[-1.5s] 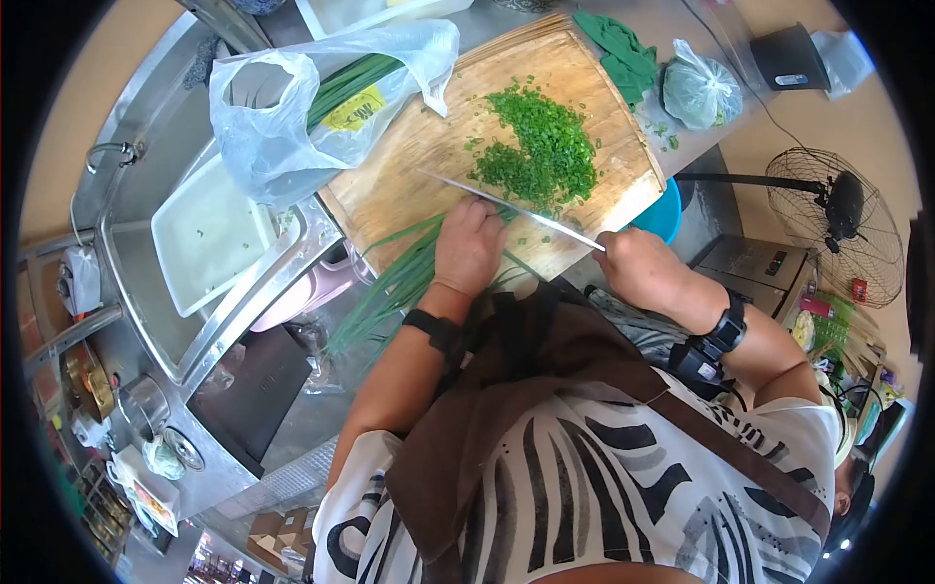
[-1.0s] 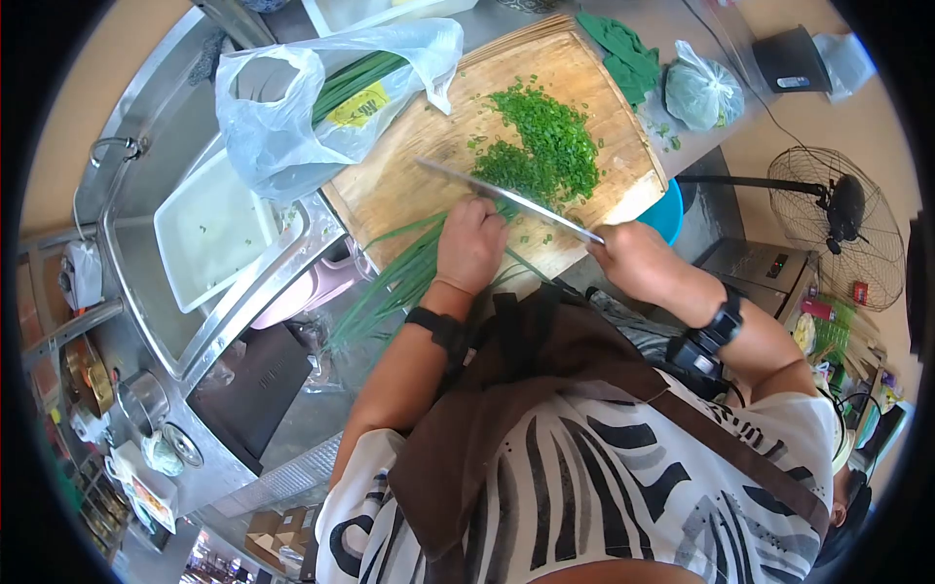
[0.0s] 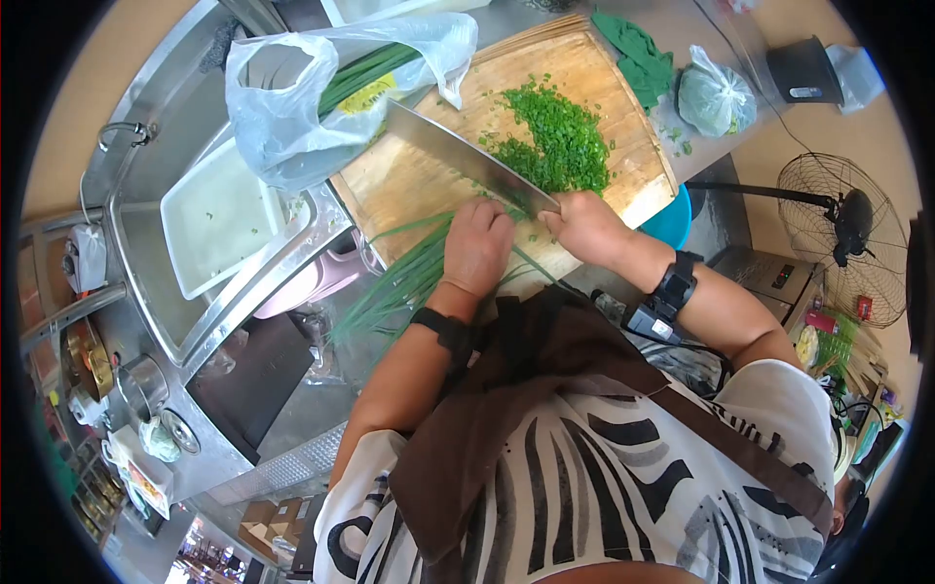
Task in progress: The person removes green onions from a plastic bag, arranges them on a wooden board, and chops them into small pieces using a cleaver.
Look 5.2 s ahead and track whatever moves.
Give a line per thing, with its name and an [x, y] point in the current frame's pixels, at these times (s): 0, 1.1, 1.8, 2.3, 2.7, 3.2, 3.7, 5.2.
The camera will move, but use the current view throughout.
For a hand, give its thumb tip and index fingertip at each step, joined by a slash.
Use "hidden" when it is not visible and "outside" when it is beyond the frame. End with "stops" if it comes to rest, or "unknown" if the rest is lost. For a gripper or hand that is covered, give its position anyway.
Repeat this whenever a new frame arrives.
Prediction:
steel cleaver with wooden handle: [476, 165] [475, 182] [573, 118] [570, 123] [570, 123] [570, 123] [566, 122] [560, 150]
bunch of green onions: [430, 260] [431, 257] [468, 204] [487, 215] [469, 211] [449, 184] [457, 193] [451, 191]
left hand: [510, 231]/[508, 223] [516, 232]/[508, 226] [518, 167]/[529, 153] [514, 193]/[507, 150] [503, 195]/[455, 147] [518, 181]/[466, 125] [519, 221]/[483, 135] [517, 212]/[494, 124]
right hand: [545, 217]/[555, 220] [551, 234]/[563, 238] [617, 160]/[623, 141] [585, 196]/[590, 172] [503, 227]/[508, 220] [508, 202]/[502, 205] [642, 189]/[647, 160] [616, 234]/[620, 206]

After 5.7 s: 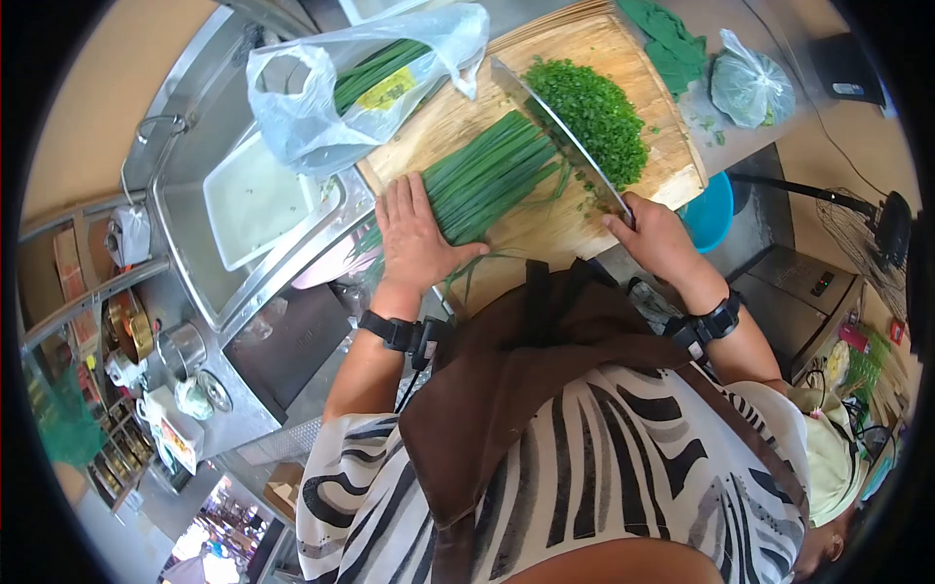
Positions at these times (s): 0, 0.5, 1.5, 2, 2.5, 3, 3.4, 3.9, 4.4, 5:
steel cleaver with wooden handle: [565, 142] [553, 144] [461, 188] [479, 183] [638, 123] stops
bunch of green onions: [462, 187] [456, 196] [467, 205] [407, 208] [488, 150] [503, 154] [499, 161] [496, 162] [498, 169] [497, 171]
left hand: [477, 245]/[414, 170] [473, 252]/[417, 185] [466, 237]/[446, 199] [418, 225]/[398, 188] [506, 132]/[494, 97] [528, 121]/[482, 84] [523, 126]/[485, 104] [527, 169]/[509, 128] [526, 171]/[504, 126] [531, 164]/[513, 132]
right hand: [610, 218]/[625, 218] [612, 250]/[622, 248] [516, 253]/[530, 254] [544, 249]/[555, 248] [669, 179]/[664, 195] [668, 165]/[683, 171] [529, 214]/[528, 245] [517, 170]/[507, 176] [565, 189]/[570, 197] [521, 182]/[514, 180]

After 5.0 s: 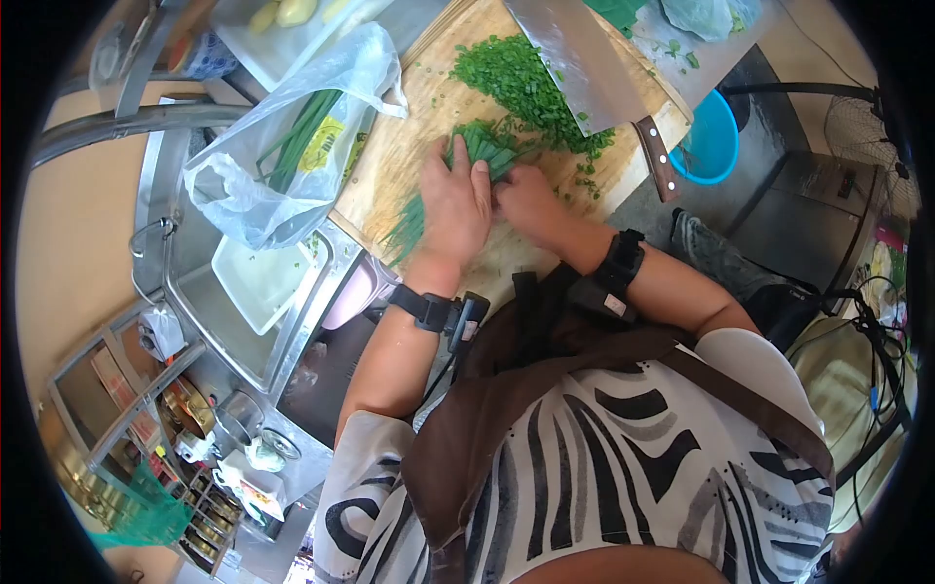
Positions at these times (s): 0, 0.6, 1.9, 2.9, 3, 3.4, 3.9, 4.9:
bunch of green onions: [457, 182] [469, 178] [450, 179] [474, 187] stops
left hand: [485, 166]/[457, 138] [472, 146]/[435, 120] [426, 133]/[425, 127] [491, 190]/[466, 187] [496, 194]/[472, 191] [503, 191]/[482, 191] [501, 200]/[483, 199] [508, 199]/[486, 196]
right hand: [488, 182]/[482, 181] [507, 192]/[529, 197] [521, 143]/[527, 150] [484, 184]/[485, 189] [489, 188]/[488, 194] [505, 197]/[503, 209] [494, 199]/[489, 212] [535, 158]/[538, 160]

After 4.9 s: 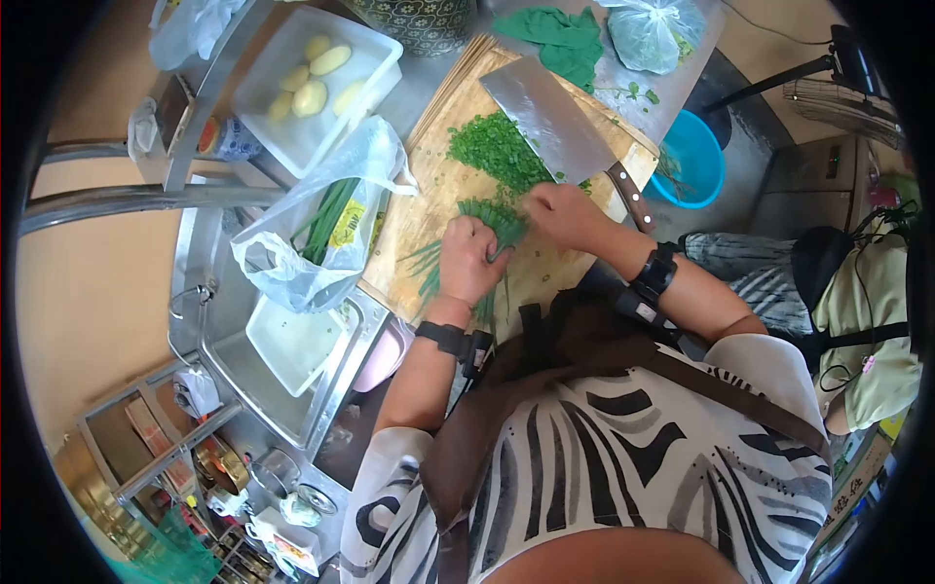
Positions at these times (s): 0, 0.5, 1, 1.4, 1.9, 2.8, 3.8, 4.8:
left hand: [506, 254]/[487, 253] [504, 254]/[484, 250] [499, 248]/[472, 242] [463, 224]/[441, 231] [444, 205]/[431, 212] [497, 237]/[485, 235] [508, 235]/[501, 232] [509, 236]/[500, 235]
right hand: [523, 216]/[527, 217] [513, 214]/[506, 212] [523, 268]/[540, 278] [518, 250]/[522, 264] [500, 246]/[521, 261] [497, 234]/[493, 242] [540, 241]/[526, 248] [596, 160]/[597, 173]

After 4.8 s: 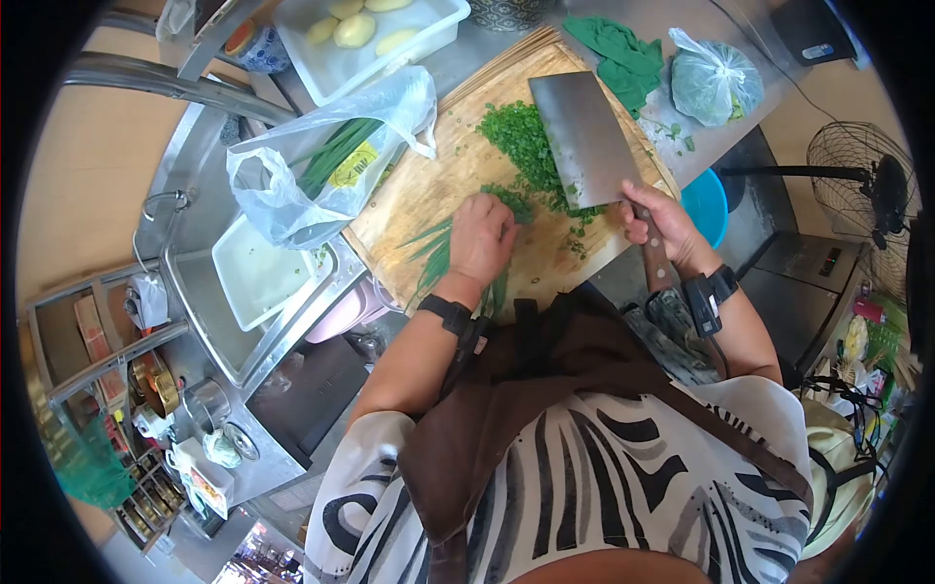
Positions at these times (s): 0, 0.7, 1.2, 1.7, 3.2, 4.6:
steel cleaver with wooden handle: [590, 152] [521, 211] [505, 190] [492, 184] [511, 215] [513, 226]
bunch of green onions: [478, 239] [469, 241] [468, 235] [468, 237] [463, 248] [461, 255]
right hand: [628, 186]/[624, 198] [607, 269]/[598, 248] [582, 247]/[589, 244] [561, 239]/[564, 234] [590, 265]/[594, 258] [597, 281]/[601, 279]

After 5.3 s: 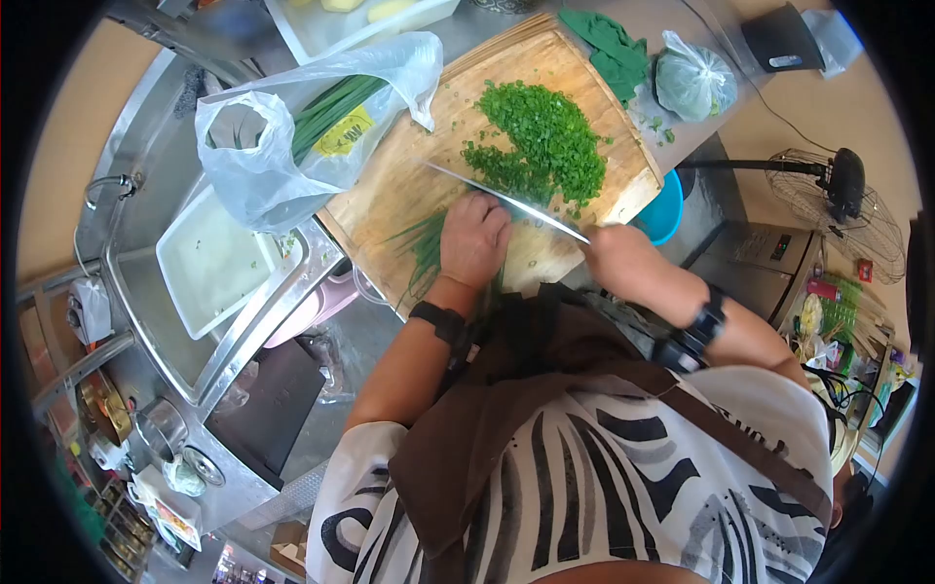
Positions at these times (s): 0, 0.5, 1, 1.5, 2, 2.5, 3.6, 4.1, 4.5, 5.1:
steel cleaver with wooden handle: [511, 201] [529, 216] [491, 184] [524, 210] [457, 203] [501, 220] [503, 216] [478, 189] [482, 224] [490, 228]
bunch of green onions: [457, 241] [457, 242] [455, 250] [457, 246] [457, 255] [455, 258] [454, 257] [452, 258] [449, 262] [448, 267]
left hand: [507, 227]/[505, 222] [508, 228]/[504, 224] [511, 240]/[506, 226] [510, 239]/[502, 235] [508, 241]/[503, 239] [508, 239]/[502, 235] [505, 242]/[501, 238] [503, 243]/[500, 240] [499, 246]/[498, 247] [497, 252]/[495, 252]
right hand: [593, 254]/[595, 252] [605, 261]/[614, 258] [569, 238]/[577, 233] [608, 264]/[613, 257] [551, 233]/[555, 229] [588, 260]/[594, 255] [593, 256]/[598, 251] [562, 238]/[564, 232] [577, 261]/[576, 254] [573, 268]/[582, 264]

